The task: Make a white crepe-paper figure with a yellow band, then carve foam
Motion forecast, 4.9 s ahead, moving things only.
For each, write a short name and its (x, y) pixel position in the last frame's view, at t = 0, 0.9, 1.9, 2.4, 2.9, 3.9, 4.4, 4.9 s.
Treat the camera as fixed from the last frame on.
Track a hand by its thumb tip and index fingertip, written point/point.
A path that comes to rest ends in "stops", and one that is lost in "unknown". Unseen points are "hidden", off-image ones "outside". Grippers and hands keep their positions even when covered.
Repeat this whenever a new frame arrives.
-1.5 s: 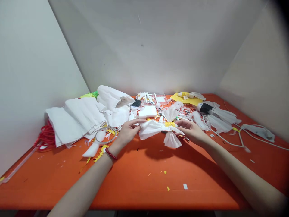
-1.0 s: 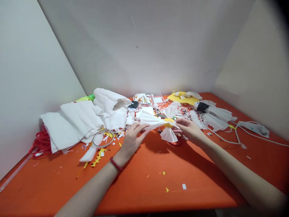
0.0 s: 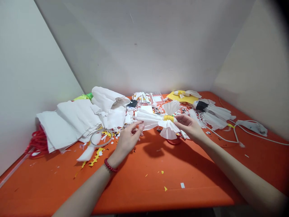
white crepe-paper figure with yellow band: (161, 121) (170, 121) (201, 189) (212, 213) hidden hidden hidden hidden
white foam piece: (146, 109) (146, 109) (146, 109) (146, 109) (146, 109) (157, 123) (141, 122) (148, 142)
white and green marker pen: hidden hidden (176, 123) (176, 123) (176, 123) (176, 123) (176, 123) (181, 120)
left hand: (145, 127)/(144, 124) (140, 125)/(135, 112) unknown
right hand: (174, 123)/(174, 120) (193, 128)/(190, 123) unknown

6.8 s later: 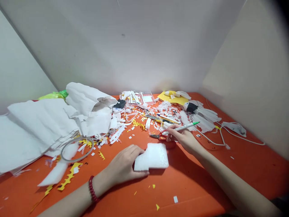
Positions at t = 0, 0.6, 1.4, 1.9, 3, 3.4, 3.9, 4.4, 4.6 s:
white and green marker pen: (181, 128) (175, 134) (177, 141) (182, 156) (177, 168) (176, 169) (172, 169) stops
right hand: (168, 129)/(169, 133) (164, 137)/(166, 141) (165, 138)/(161, 137) (165, 145)/(160, 143) (161, 159)/(163, 164) (160, 160)/(164, 165) (156, 160)/(162, 166) stops

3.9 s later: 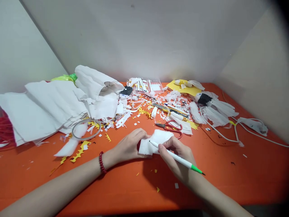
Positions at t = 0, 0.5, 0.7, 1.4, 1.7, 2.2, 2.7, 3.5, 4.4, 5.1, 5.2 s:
left hand: (151, 157)/(149, 140) (152, 158)/(150, 141) (152, 159)/(150, 141) (151, 160)/(149, 142) (151, 160)/(149, 142) (151, 160)/(148, 143) (147, 156)/(151, 142) (150, 151)/(149, 138) stops

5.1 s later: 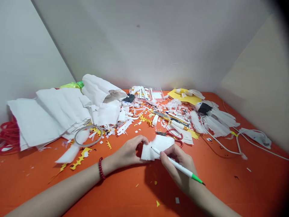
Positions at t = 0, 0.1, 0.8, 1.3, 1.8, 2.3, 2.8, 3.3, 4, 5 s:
white and green marker pen: (177, 166) (177, 166) (177, 167) (176, 167) (177, 165) (182, 161) (187, 159) (191, 161) (190, 177) (185, 164)
right hand: (161, 155)/(164, 161) (161, 156)/(164, 162) (161, 156)/(164, 161) (160, 157)/(164, 161) (161, 155)/(165, 160) (166, 150)/(170, 155) (172, 146)/(175, 153) (176, 145)/(179, 154) (171, 160)/(170, 146) (169, 150)/(170, 156)

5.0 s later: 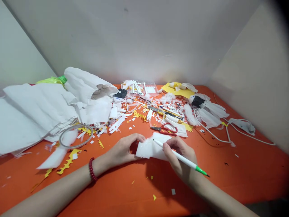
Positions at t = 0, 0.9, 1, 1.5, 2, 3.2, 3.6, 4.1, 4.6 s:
white and green marker pen: (180, 157) (189, 159) (191, 160) (192, 161) (192, 162) (198, 159) (198, 160) (198, 161) (197, 164)
right hand: (164, 146)/(165, 151) (172, 145)/(174, 151) (173, 145)/(175, 152) (175, 147)/(176, 151) (176, 147)/(176, 151) (180, 143)/(181, 148) (179, 146)/(181, 151) (180, 146)/(181, 151) (178, 149)/(180, 156)

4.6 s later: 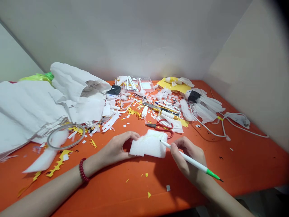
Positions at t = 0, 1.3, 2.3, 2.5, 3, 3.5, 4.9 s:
white and green marker pen: (191, 160) (190, 165) (202, 165) (180, 175) (164, 170) (168, 172) (189, 170)
right hand: (173, 146)/(174, 153) (172, 151)/(174, 156) (180, 148)/(181, 154) (162, 156)/(162, 161) (149, 156)/(149, 157) (152, 155)/(153, 159) (170, 152)/(172, 156)

